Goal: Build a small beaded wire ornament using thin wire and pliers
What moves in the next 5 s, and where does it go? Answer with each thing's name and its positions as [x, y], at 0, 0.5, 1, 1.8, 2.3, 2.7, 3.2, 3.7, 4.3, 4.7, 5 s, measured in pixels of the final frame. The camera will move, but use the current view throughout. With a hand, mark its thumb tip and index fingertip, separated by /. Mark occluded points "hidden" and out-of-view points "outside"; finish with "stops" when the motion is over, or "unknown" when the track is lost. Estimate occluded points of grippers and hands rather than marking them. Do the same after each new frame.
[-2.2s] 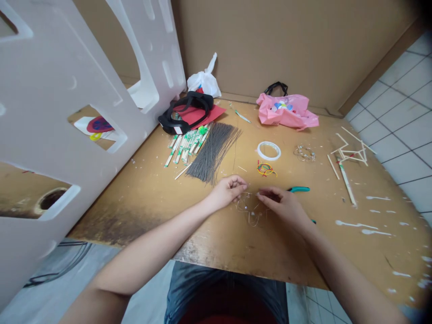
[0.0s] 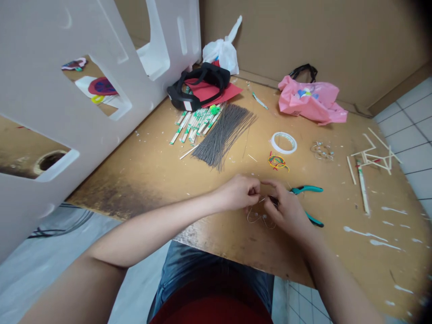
beaded wire ornament: [260, 209] [258, 207] [260, 207] [258, 220] [261, 226] [270, 211] [262, 204] [263, 205] [265, 195] stops
left hand: [258, 197]/[257, 199] [259, 192]/[256, 192] [263, 193]/[261, 194] [257, 201]/[256, 200] [260, 208]/[257, 209] [266, 204]/[263, 208] [272, 187]/[261, 188] [274, 191]/[262, 195] [267, 193]/[262, 192] [271, 189]/[264, 192] [274, 185]/[263, 190]
right hand: [267, 198]/[260, 184] [269, 195]/[263, 181] [271, 196]/[266, 181] [265, 205]/[255, 188] [265, 207]/[253, 193] [273, 208]/[264, 201] [270, 199]/[267, 200] [269, 192]/[270, 203] [270, 196]/[268, 192] [271, 195]/[271, 193] [274, 195]/[272, 192]

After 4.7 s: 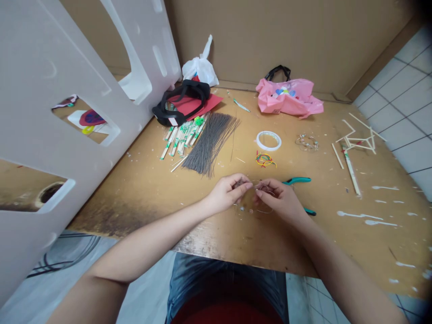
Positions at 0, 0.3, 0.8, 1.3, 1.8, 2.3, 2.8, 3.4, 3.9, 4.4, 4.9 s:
teal-handled needle-nose pliers: [290, 184] [290, 184] [290, 184] [290, 184] [285, 191] [286, 193] [286, 195] [287, 195] [298, 192] [286, 188] [293, 185]
beaded wire ornament: [252, 196] [252, 194] [251, 193] [253, 199] [249, 194] [244, 192] [243, 192] [246, 197] [244, 187] [248, 191] [247, 188]
left hand: [254, 186]/[250, 189] [255, 182]/[248, 188] [254, 186]/[249, 189] [251, 188]/[247, 190] [247, 187]/[244, 189] [244, 185]/[242, 187] [246, 185]/[242, 187] [246, 183]/[243, 184] [243, 176]/[240, 179] [246, 172]/[240, 177] [247, 174]/[243, 180]
right hand: [256, 192]/[257, 190] [258, 191]/[257, 188] [259, 194]/[258, 191] [281, 199]/[276, 177] [295, 199]/[287, 185] [296, 200]/[290, 189] [296, 200]/[295, 195] [297, 200]/[297, 197] [307, 202]/[301, 191] [283, 193]/[289, 183] [248, 186]/[245, 184]

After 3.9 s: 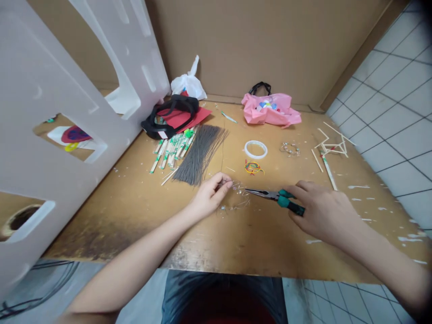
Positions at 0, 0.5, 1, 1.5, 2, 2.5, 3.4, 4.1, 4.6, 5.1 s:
teal-handled needle-nose pliers: [283, 198] [274, 194] [277, 192] stops
beaded wire ornament: [234, 196] [237, 200] [236, 197] [239, 197] [239, 198] [240, 198] [239, 203] [234, 203] [232, 207] [232, 209]
left hand: [233, 186]/[230, 189] [234, 183]/[230, 187] [235, 185]/[232, 190] [236, 191]/[234, 193] [234, 194]/[238, 196] [233, 197]/[238, 194] [236, 195]/[237, 197] [236, 183]/[232, 188] [238, 186]/[232, 188] [239, 197]/[236, 192]
right hand: [291, 207]/[286, 197] [272, 199]/[276, 189] [238, 195]/[235, 194] [246, 191]/[242, 192] [246, 194]/[243, 193] [246, 194]/[243, 194] [246, 198]/[241, 199] [242, 197]/[241, 200] stops

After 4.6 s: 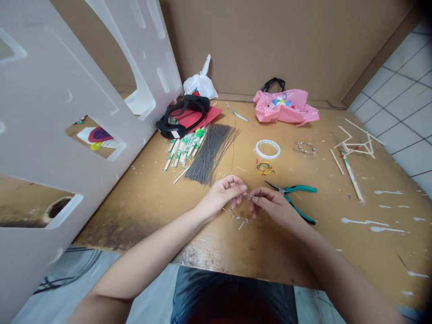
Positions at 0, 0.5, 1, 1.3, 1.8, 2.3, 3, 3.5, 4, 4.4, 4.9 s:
teal-handled needle-nose pliers: [289, 195] [289, 195] [289, 195] [287, 194] [302, 197] [283, 205] [286, 203] [286, 206] [286, 204] [288, 207] [303, 195]
left hand: [249, 186]/[243, 187] [250, 197]/[247, 192] [249, 197]/[245, 193] [249, 196]/[245, 192] [247, 198]/[246, 195] [243, 198]/[246, 198] [245, 194]/[248, 194] [244, 198]/[250, 199] [244, 196]/[249, 198] [245, 197]/[249, 199] [242, 188]/[240, 185]
right hand: [251, 199]/[250, 202] [251, 201]/[250, 202] [257, 198]/[253, 190] [297, 215]/[292, 190] [312, 209]/[302, 195] [302, 212]/[285, 195] [308, 213]/[287, 196] [305, 211]/[289, 195] [314, 210]/[290, 196] [307, 211]/[294, 200] [303, 207]/[299, 187]

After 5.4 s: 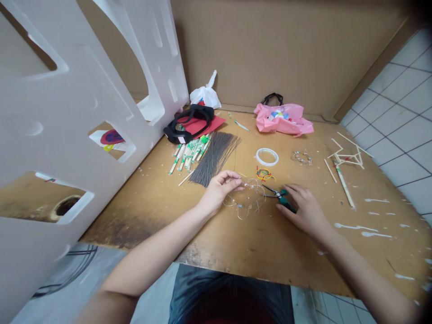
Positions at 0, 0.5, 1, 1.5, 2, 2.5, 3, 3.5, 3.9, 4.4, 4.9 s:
beaded wire ornament: [246, 195] [249, 195] [258, 211] [261, 207] [259, 201] [258, 208] [259, 206] [264, 196] [266, 199] [258, 192] [261, 194]
left hand: [243, 181]/[239, 179] [245, 182]/[245, 187] [251, 191]/[251, 199] [263, 233]/[266, 184] [254, 215]/[261, 184] [262, 219]/[257, 181] [261, 224]/[255, 183] [255, 192]/[253, 188] [264, 214]/[255, 184] [254, 192]/[254, 193] [254, 197]/[253, 200]
right hand: [279, 205]/[281, 188] [259, 200]/[250, 198] [265, 193]/[262, 203] [267, 188]/[259, 199] [260, 211]/[269, 174] [245, 224]/[265, 182] [247, 222]/[252, 192] [269, 194]/[264, 186] [272, 191]/[262, 190] [273, 186]/[256, 189] [269, 190]/[263, 187]

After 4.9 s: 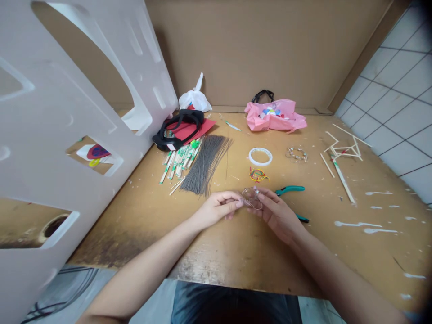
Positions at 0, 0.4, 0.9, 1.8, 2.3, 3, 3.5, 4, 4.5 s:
beaded wire ornament: [251, 199] [248, 196] [247, 194] [247, 194] [248, 199] [243, 206] [244, 213] [243, 203] [240, 194]
left hand: [244, 203]/[244, 205] [242, 211]/[250, 208] [243, 210]/[249, 204] [242, 208]/[243, 205] [237, 209]/[247, 197] [244, 203]/[241, 202] [245, 201]/[238, 200] [239, 192]/[240, 194] [231, 184]/[234, 187]
right hand: [259, 194]/[254, 191] [261, 194]/[257, 187] [257, 199]/[255, 197] [257, 200]/[254, 201] [255, 202]/[253, 203] [252, 209]/[248, 197] [251, 206]/[249, 203] [253, 201]/[248, 196] [258, 195]/[256, 194]

